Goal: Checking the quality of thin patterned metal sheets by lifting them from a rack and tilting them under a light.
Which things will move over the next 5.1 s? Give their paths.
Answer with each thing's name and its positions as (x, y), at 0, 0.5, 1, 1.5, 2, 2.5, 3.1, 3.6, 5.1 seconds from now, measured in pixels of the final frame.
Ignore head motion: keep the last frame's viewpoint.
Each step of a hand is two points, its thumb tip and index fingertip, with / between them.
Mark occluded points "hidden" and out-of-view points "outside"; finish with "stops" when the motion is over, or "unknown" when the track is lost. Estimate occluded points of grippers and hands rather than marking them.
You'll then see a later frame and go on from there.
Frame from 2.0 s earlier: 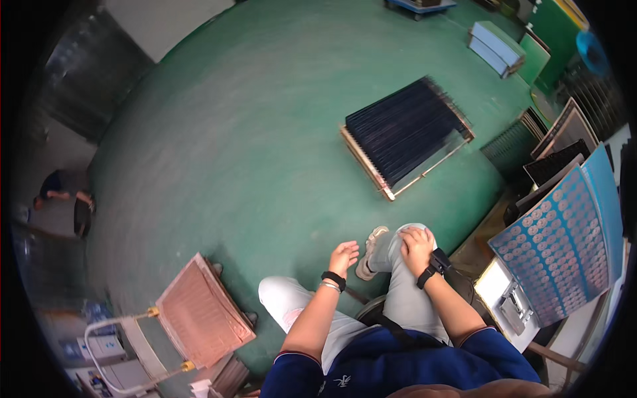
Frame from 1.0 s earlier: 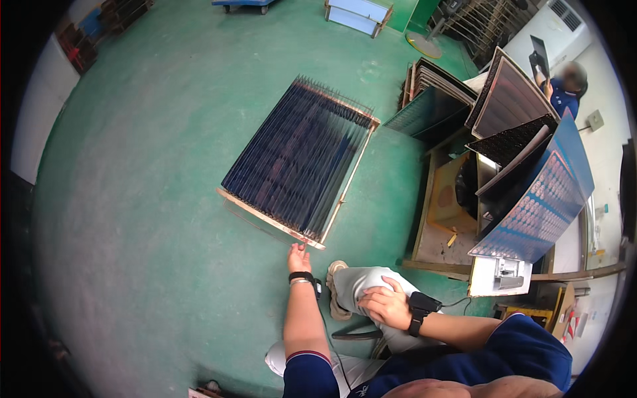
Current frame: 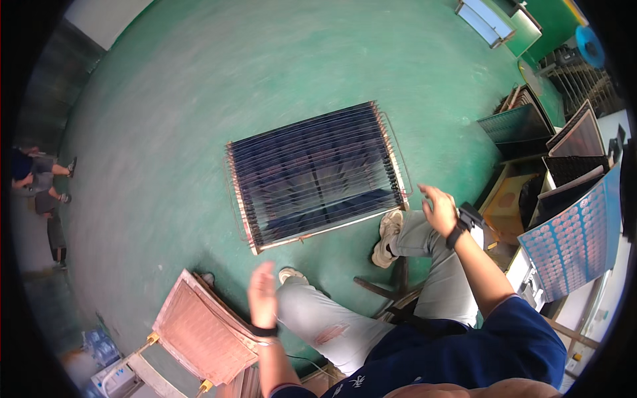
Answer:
slotted metal wire rack of sheets: (316, 176) (318, 174) (310, 183) (297, 208) (296, 212) (291, 230) (298, 239) stops
left hand: (272, 275)/(270, 264) (322, 339)/(321, 330) (326, 351)/(326, 343) (321, 345)/(322, 339) (319, 345)/(321, 339) (316, 346)/(317, 341) (313, 342)/(314, 337) (308, 345)/(310, 340) (378, 366)/(374, 352)
right hand: (427, 202)/(422, 186) (416, 173)/(419, 169) (402, 189)/(396, 190) (376, 240)/(373, 241) (376, 238)/(374, 231) (359, 258)/(359, 258) (396, 255)/(389, 244) (363, 214)/(358, 203) (455, 316)/(436, 317)

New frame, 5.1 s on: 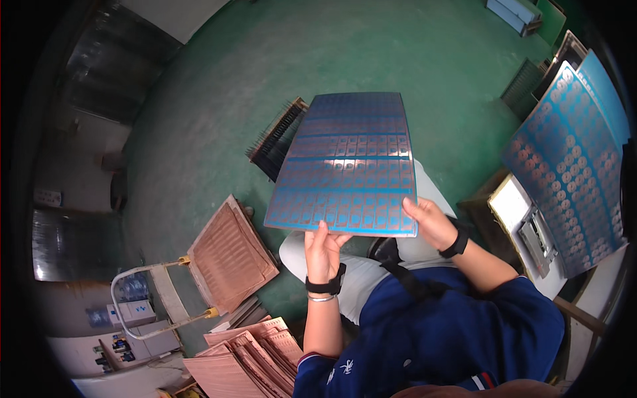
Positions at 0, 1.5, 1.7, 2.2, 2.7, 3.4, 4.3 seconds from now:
left hand: (322, 223)/(324, 211) (359, 239)/(365, 232) (352, 245)/(358, 238) (355, 247)/(359, 240) (356, 245)/(360, 239) (387, 345)/(389, 342) (385, 338)/(387, 335)
right hand: (407, 199)/(393, 203) (467, 218)/(461, 196) (411, 215)/(400, 197) (376, 201)/(366, 189) (409, 190)/(400, 179) (374, 200)/(364, 193) unknown

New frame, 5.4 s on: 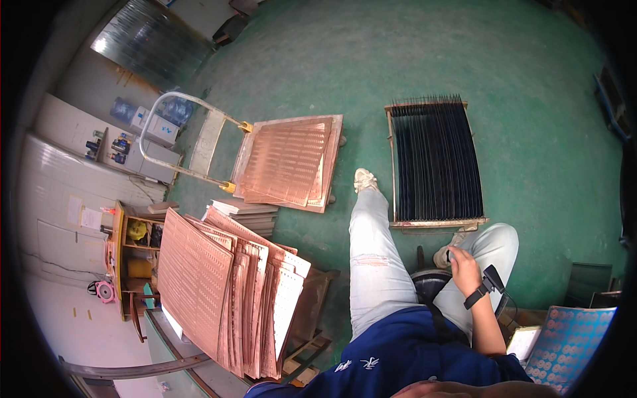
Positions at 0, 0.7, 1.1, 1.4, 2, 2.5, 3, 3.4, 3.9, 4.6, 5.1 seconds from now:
blue-striped patterned copper sheet: hidden hidden hidden hidden (491, 138) (462, 179) (448, 209) (449, 203) (470, 194) (473, 175) (468, 205)
left hand: (343, 339)/(346, 339) (353, 279)/(354, 270) (375, 228)/(377, 221) (376, 225)/(377, 219) (376, 224)/(379, 218) (394, 222)/(398, 208) (363, 234)/(367, 217) (368, 239)/(371, 218) (368, 253)/(375, 233) (351, 239)/(357, 237) (321, 237)/(327, 220)
right hand: (455, 260)/(452, 248) (493, 210)/(493, 197) (487, 190)/(488, 181) (481, 195)/(483, 193) (523, 176)/(524, 180) (532, 242)/(522, 233) (531, 240)/(511, 226) (524, 245)/(511, 229) (535, 236)/(527, 219) (561, 236)/(560, 215) (573, 250)/(568, 229)

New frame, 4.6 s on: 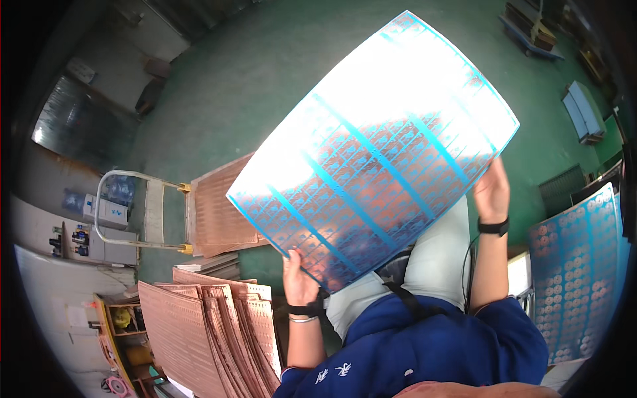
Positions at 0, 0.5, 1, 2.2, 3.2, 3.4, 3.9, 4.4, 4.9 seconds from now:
blue-striped patterned copper sheet: (373, 149) (380, 177) (379, 176) (376, 221) (313, 163) (321, 170) (357, 173) (380, 159) (372, 156)
left hand: (291, 250)/(295, 247) (266, 258)/(268, 243) (256, 264)/(258, 251) (280, 255)/(269, 239) (324, 244)/(326, 224) (313, 250)/(315, 232) (317, 254)/(321, 251) (279, 253)/(301, 231) (320, 253)/(317, 233)
right hand: (494, 161)/(484, 144) (515, 166)/(501, 152) (515, 171)/(498, 159) (501, 149)/(483, 142) (443, 195)/(432, 176) (471, 174)/(452, 160) (448, 175)/(434, 160) (459, 168)/(448, 154) (470, 175)/(462, 164)

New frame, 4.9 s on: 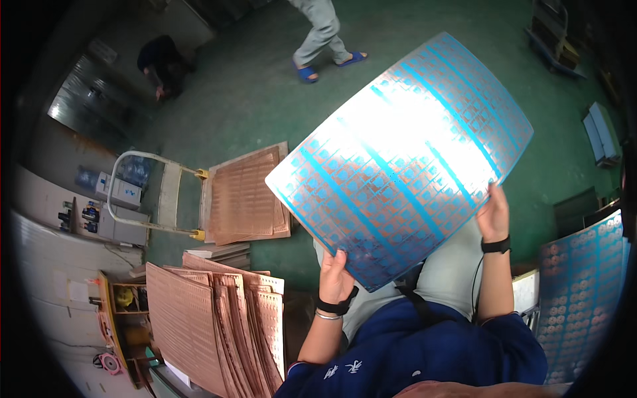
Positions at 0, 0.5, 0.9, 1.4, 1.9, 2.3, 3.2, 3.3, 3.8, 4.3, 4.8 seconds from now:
blue-striped patterned copper sheet: (400, 159) (416, 192) (415, 195) (414, 191) (403, 190) (403, 192) (401, 193) (395, 189) (417, 224) (418, 208) (422, 140)
left hand: (341, 251)/(339, 231) (330, 254)/(338, 241) (335, 256)/(342, 243) (330, 252)/(334, 238) (288, 251)/(298, 252) (271, 257)/(278, 255) (259, 256)/(267, 248) (258, 256)/(264, 249) (294, 251)/(285, 236) (293, 246)/(298, 232) (346, 227)/(348, 221)
right hand: (492, 187)/(485, 176) (535, 197)/(533, 182) (533, 199)/(528, 199) (538, 205)/(532, 201) (536, 188)/(518, 175) (515, 185)/(499, 179) (515, 182)/(500, 172) (515, 183)/(503, 171) (520, 178)/(516, 169) (525, 168)/(502, 155) (462, 212)/(449, 195)

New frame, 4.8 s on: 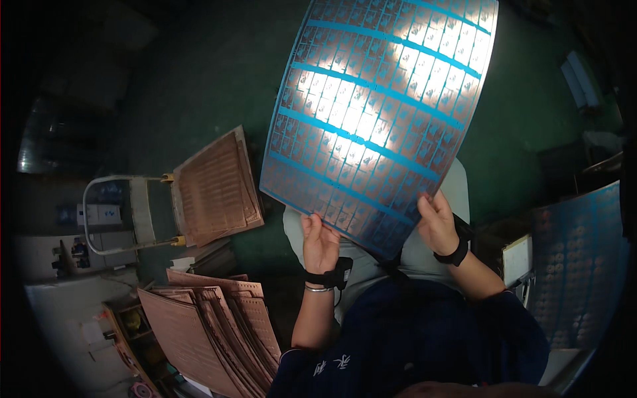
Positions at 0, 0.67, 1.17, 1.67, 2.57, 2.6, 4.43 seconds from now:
blue-striped patterned copper sheet: (378, 107) (397, 82) (387, 81) (378, 84) (373, 107) (373, 107) hidden
left hand: (309, 218)/(310, 212) (308, 225)/(305, 216) (307, 218)/(307, 213) (308, 217)/(308, 212) (307, 219)/(308, 214) (307, 219)/(308, 214) (296, 241)/(300, 220)
right hand: (438, 190)/(420, 169) (428, 109)/(429, 99) (415, 104)/(413, 89) (404, 101)/(399, 86) (394, 129)/(391, 115) (394, 131)/(390, 118) (458, 168)/(449, 177)

